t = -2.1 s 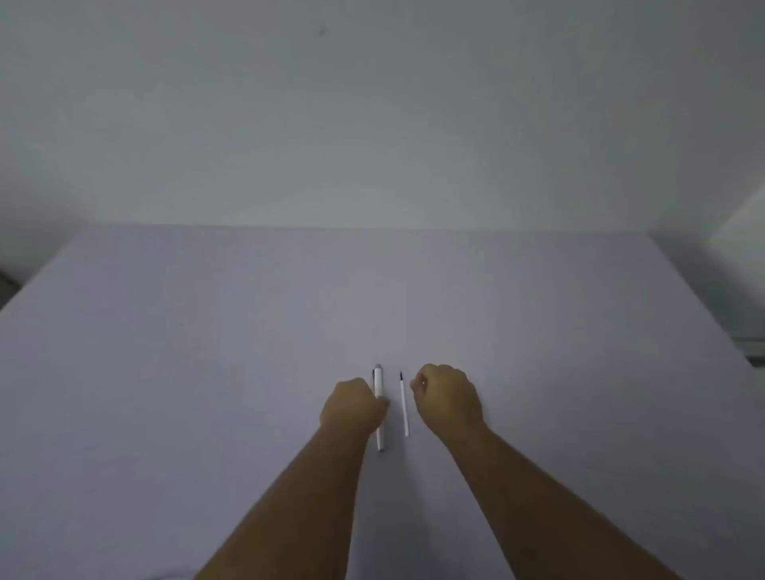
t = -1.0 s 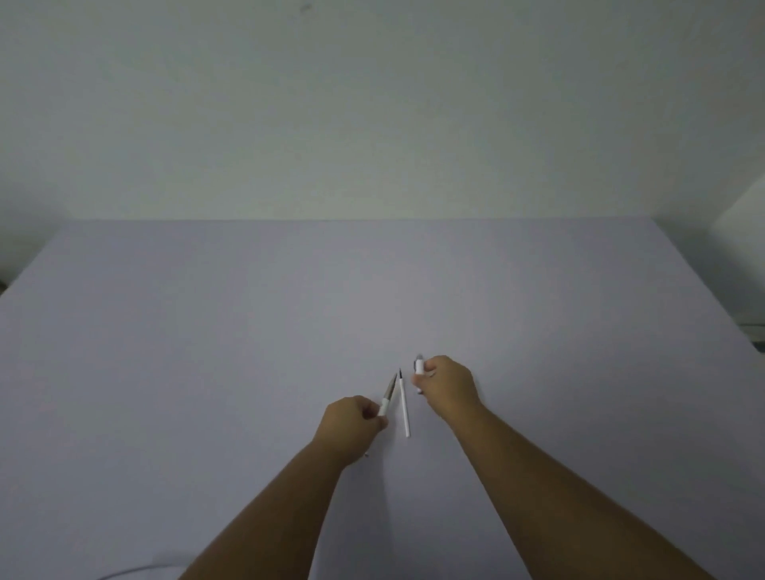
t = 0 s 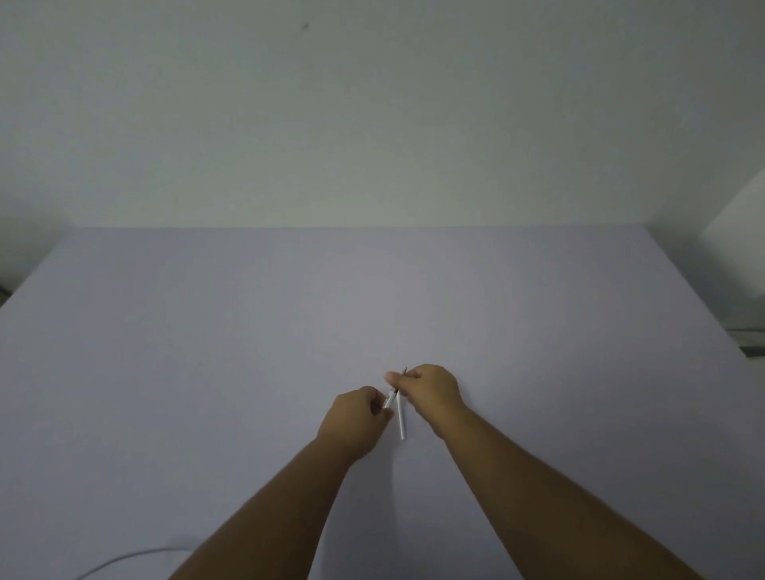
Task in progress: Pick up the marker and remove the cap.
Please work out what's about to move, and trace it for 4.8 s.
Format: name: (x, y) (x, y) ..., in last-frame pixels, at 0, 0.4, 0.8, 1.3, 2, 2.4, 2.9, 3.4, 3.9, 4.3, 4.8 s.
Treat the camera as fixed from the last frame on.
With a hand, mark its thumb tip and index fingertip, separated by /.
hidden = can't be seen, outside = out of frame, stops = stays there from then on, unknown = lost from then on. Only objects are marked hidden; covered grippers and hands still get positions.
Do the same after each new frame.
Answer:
silver pen tip section: (400, 380) (405, 372) (406, 374) (407, 378) (404, 381) (405, 379) (404, 377) (403, 374) (415, 359) (427, 340) (432, 384)
left hand: (387, 403)/(382, 405) (380, 395)/(389, 402) (383, 398)/(389, 405) (383, 401)/(388, 406) (381, 402)/(383, 407) (382, 402)/(384, 405) (381, 401)/(383, 404) (380, 397)/(383, 399) (385, 399)/(391, 394) (387, 402)/(403, 388) (378, 408)/(393, 395)
right hand: (387, 368)/(399, 392) (397, 366)/(395, 374) (396, 374)/(392, 378) (397, 373)/(397, 382) (402, 376)/(397, 382) (404, 372)/(398, 377) (402, 372)/(397, 378) (399, 365)/(397, 372) (418, 369)/(406, 351) (422, 338)/(425, 328) (444, 385)/(431, 379)

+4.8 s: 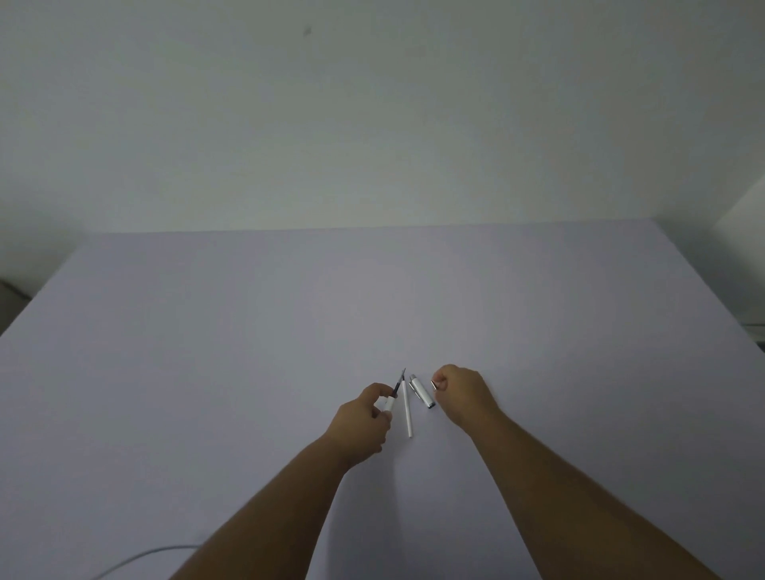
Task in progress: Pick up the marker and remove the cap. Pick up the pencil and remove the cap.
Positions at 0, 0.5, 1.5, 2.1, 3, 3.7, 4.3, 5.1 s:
white pen barrel: (386, 411) (386, 411) (400, 404) (393, 411) (386, 409) (379, 414) (392, 410) (389, 409)
white ink refill: (408, 407) (408, 407) (408, 407) (408, 407) (411, 406) (409, 369) (405, 379) (396, 389)
clear refill with dark ink: (396, 390) (396, 390) (420, 374) (462, 402) hidden hidden hidden (463, 415)
left hand: (384, 409)/(398, 397) (385, 406)/(397, 395) (398, 401)/(409, 388) (395, 408)/(395, 403) (390, 409)/(384, 409) (383, 417)/(378, 414) (396, 407)/(392, 405) (393, 405)/(399, 387)
right hand: (448, 387)/(435, 383) (442, 394)/(434, 389) (426, 358)/(424, 362) (459, 378)/(458, 388) (412, 395)/(416, 399) (407, 373)/(407, 386) (405, 381)/(405, 390) (450, 378)/(446, 385)

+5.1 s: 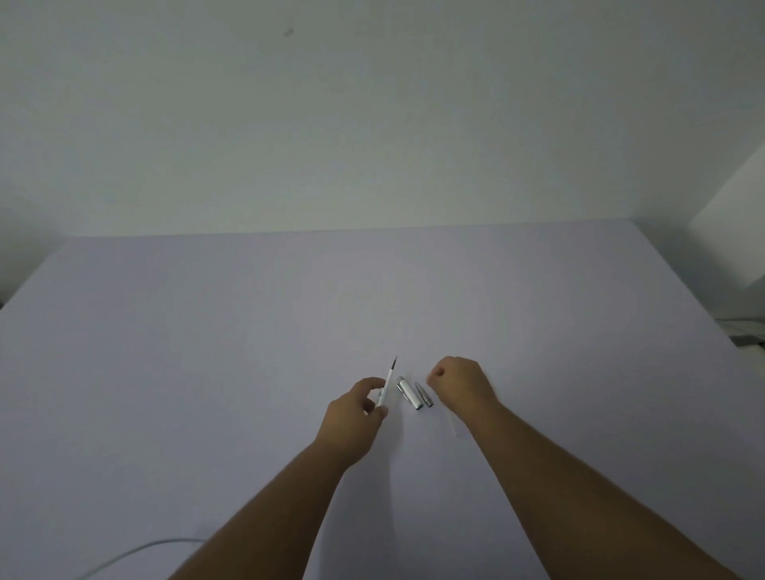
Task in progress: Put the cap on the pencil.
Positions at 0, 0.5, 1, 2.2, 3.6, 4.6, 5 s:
white pen barrel: (378, 408) (377, 410) (377, 407) (381, 401) (384, 399) stops
silver pen tip section: (424, 395) (428, 373) (405, 346) (394, 372) stops
right hand: (439, 376)/(435, 383) (430, 377)/(432, 392) (406, 346)/(404, 350) (390, 367)/(388, 373) (383, 359)/(394, 377) (387, 360)/(393, 373) (383, 362)/(399, 378)

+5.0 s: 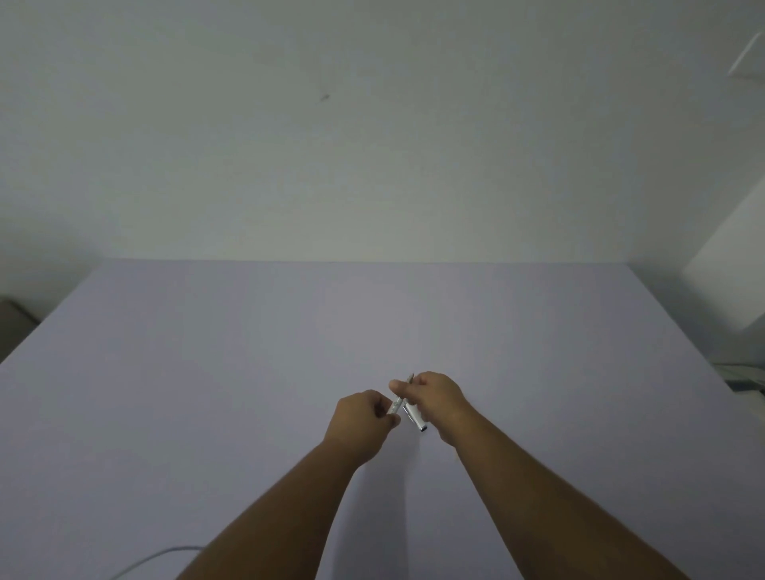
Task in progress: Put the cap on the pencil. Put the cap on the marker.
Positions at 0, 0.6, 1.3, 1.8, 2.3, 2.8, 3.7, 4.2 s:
white pen barrel: (391, 413) (391, 410) (387, 408) (378, 427) (373, 430) (378, 426) (377, 437) (390, 436)
white pen cap: (416, 416) (416, 416) (416, 416) (417, 413) (397, 366) (388, 378) (381, 394) (390, 392)
silver pen tip section: (406, 387) (405, 385) (400, 384) (387, 389) (384, 394) hidden hidden hidden
clear refill with dark ink: hidden hidden hidden hidden hidden hidden (443, 424) (420, 428)
left hand: (395, 413)/(388, 411) (394, 412)/(388, 411) (390, 407)/(383, 406) (386, 418)/(380, 418) (382, 424)/(375, 423) (386, 419)/(380, 419) (386, 427)/(378, 423) (397, 422)/(389, 422)
right hand: (390, 381)/(404, 397) (391, 378)/(407, 395) (383, 378)/(392, 387) (418, 403)/(423, 409) (394, 363)/(393, 369) (383, 378)/(384, 381) (448, 419)/(454, 426) (420, 419)/(423, 424)

